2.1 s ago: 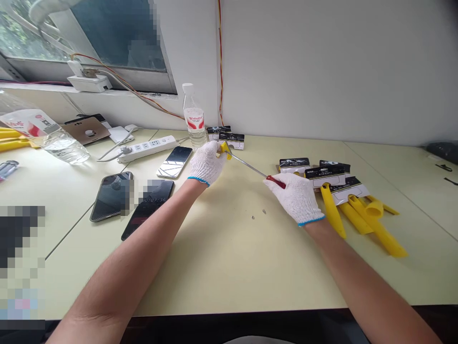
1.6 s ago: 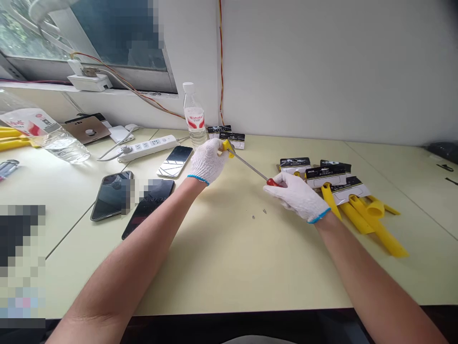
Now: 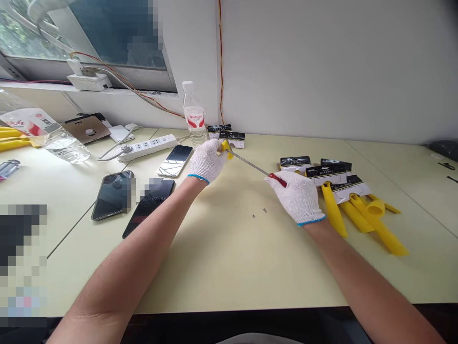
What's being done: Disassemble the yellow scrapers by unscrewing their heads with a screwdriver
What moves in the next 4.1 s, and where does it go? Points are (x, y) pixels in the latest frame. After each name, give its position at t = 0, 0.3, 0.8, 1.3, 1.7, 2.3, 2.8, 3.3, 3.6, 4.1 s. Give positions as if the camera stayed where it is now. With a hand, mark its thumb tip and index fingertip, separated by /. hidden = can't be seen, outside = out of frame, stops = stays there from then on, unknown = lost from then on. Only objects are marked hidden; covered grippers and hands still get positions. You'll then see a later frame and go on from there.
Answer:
right hand: (267, 178)/(272, 185) (266, 178)/(272, 196) (269, 178)/(274, 186) (266, 183)/(275, 186) (265, 182)/(273, 196) (265, 178)/(271, 195) (267, 180)/(272, 184) (261, 186)/(269, 194) (267, 179)/(270, 185) (267, 177)/(268, 196)

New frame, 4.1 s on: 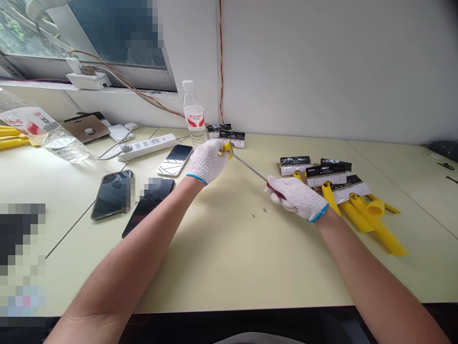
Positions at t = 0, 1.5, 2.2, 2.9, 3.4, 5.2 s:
yellow scraper: (228, 148) (229, 151) (214, 147) (202, 136) (193, 126) (236, 175)
black and white card sleeve: (234, 139) (234, 139) (234, 139) hidden hidden (229, 161)
black and white card sleeve: (218, 129) (218, 129) (218, 129) (218, 129) (218, 129) (227, 135)
left hand: (229, 147)/(225, 145) (233, 150)/(228, 157) (227, 133)/(223, 137) (211, 124)/(203, 115) (193, 105)/(185, 107) (228, 144)/(223, 130)

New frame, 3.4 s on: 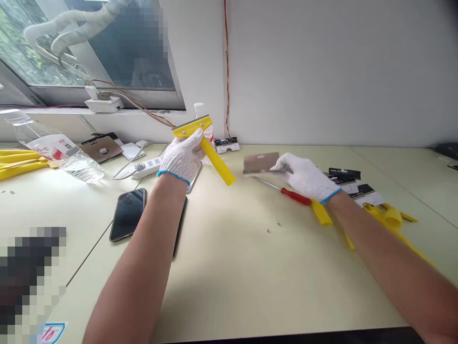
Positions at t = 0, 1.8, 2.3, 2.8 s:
yellow scraper: (206, 145) (247, 192) stops
black and white card sleeve: (227, 145) (233, 147) (254, 124) (285, 187)
left hand: (208, 128)/(199, 129) (235, 157)/(229, 143) (268, 118)/(252, 131) (290, 194)/(280, 190)

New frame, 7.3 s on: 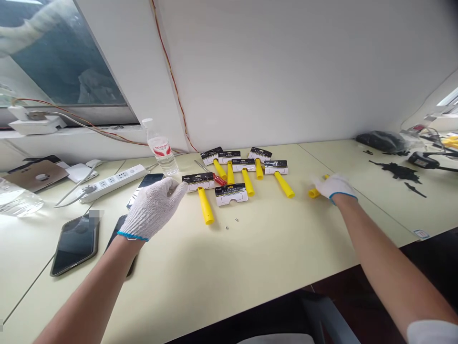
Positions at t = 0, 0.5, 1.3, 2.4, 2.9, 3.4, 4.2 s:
yellow scraper: (299, 182) (283, 180) (176, 179) (176, 190) (179, 193) (173, 195) (177, 205)
left hand: (185, 186)/(171, 199) (204, 185)/(200, 190) (196, 180)/(201, 178) (188, 192)/(192, 183) (189, 193)/(189, 186) (188, 195)/(183, 190) (197, 197)/(199, 189)

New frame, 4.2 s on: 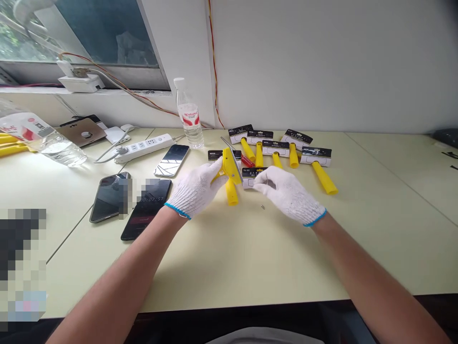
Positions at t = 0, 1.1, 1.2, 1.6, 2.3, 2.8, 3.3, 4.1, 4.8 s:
yellow scraper: (220, 172) (233, 179) (233, 179) (233, 179) (213, 171) (211, 184) (212, 184) (225, 186) (229, 187)
left hand: (224, 175)/(227, 166) (238, 182)/(236, 181) (238, 181)/(236, 181) (234, 183)/(238, 162) (223, 171)/(216, 180) (228, 180)/(221, 183) (227, 183)/(222, 183) (238, 188)/(227, 196) (242, 188)/(226, 195)
right hand: (256, 187)/(257, 190) (240, 166)/(247, 169) (241, 167)/(249, 175) (246, 180)/(253, 191) (263, 201)/(270, 205) (265, 202)/(262, 207) (263, 202)/(269, 207) (249, 185)/(250, 188) (249, 185)/(251, 183)

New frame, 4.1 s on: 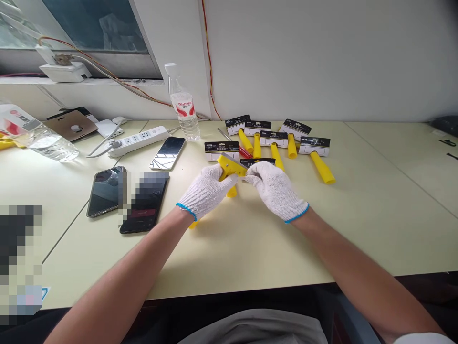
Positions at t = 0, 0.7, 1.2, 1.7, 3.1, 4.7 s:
left hand: (236, 179)/(225, 187) (240, 179)/(224, 186) (238, 184)/(227, 192) (244, 188)/(229, 200) (243, 189)/(229, 200) (245, 183)/(231, 195)
right hand: (247, 176)/(248, 179) (247, 175)/(249, 174) (246, 176)/(244, 169) (247, 173)/(244, 170) (248, 182)/(255, 184) (249, 176)/(254, 177)

